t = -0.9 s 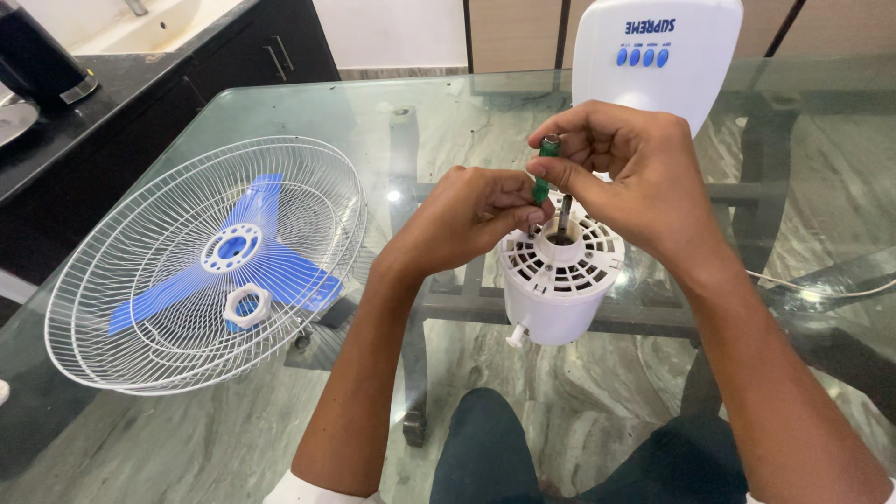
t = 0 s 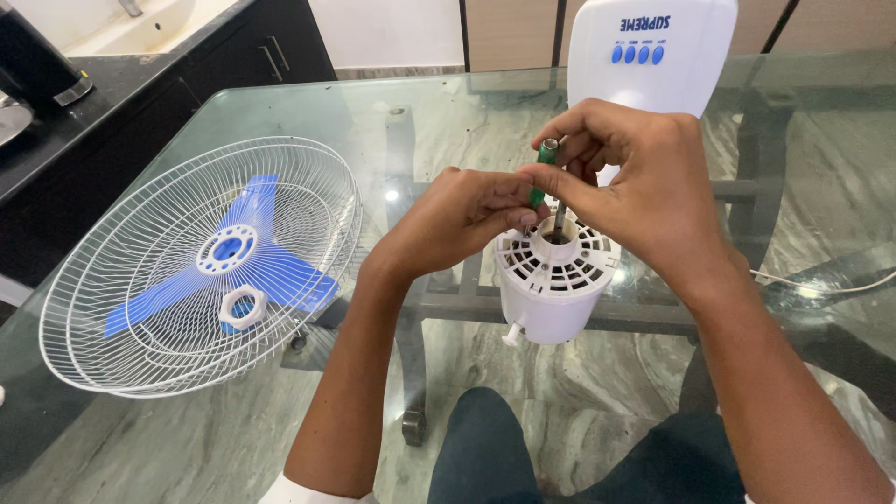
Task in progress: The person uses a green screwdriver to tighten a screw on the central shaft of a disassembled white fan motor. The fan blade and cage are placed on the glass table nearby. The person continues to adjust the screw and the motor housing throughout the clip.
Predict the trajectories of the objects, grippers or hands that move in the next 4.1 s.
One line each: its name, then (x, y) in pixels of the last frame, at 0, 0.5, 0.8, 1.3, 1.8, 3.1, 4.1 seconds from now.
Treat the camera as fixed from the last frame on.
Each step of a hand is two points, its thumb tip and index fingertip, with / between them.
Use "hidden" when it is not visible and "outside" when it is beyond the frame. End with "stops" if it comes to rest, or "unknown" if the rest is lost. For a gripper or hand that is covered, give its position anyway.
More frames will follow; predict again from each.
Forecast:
green screwdriver: (540, 179) (544, 177) (536, 180) (520, 177) (537, 174) (533, 174) (533, 189)
left hand: (532, 220)/(545, 197) (531, 218)/(542, 205) (530, 219)/(539, 205) (526, 218)/(531, 209) (546, 213)/(538, 216) (537, 210)/(535, 201) (538, 220)/(540, 206)
right hand: (529, 172)/(545, 141) (526, 160)/(555, 138) (518, 170)/(545, 141) (500, 172)/(501, 137) (534, 147)/(526, 125) (531, 152)/(520, 127) (518, 175)/(525, 148)

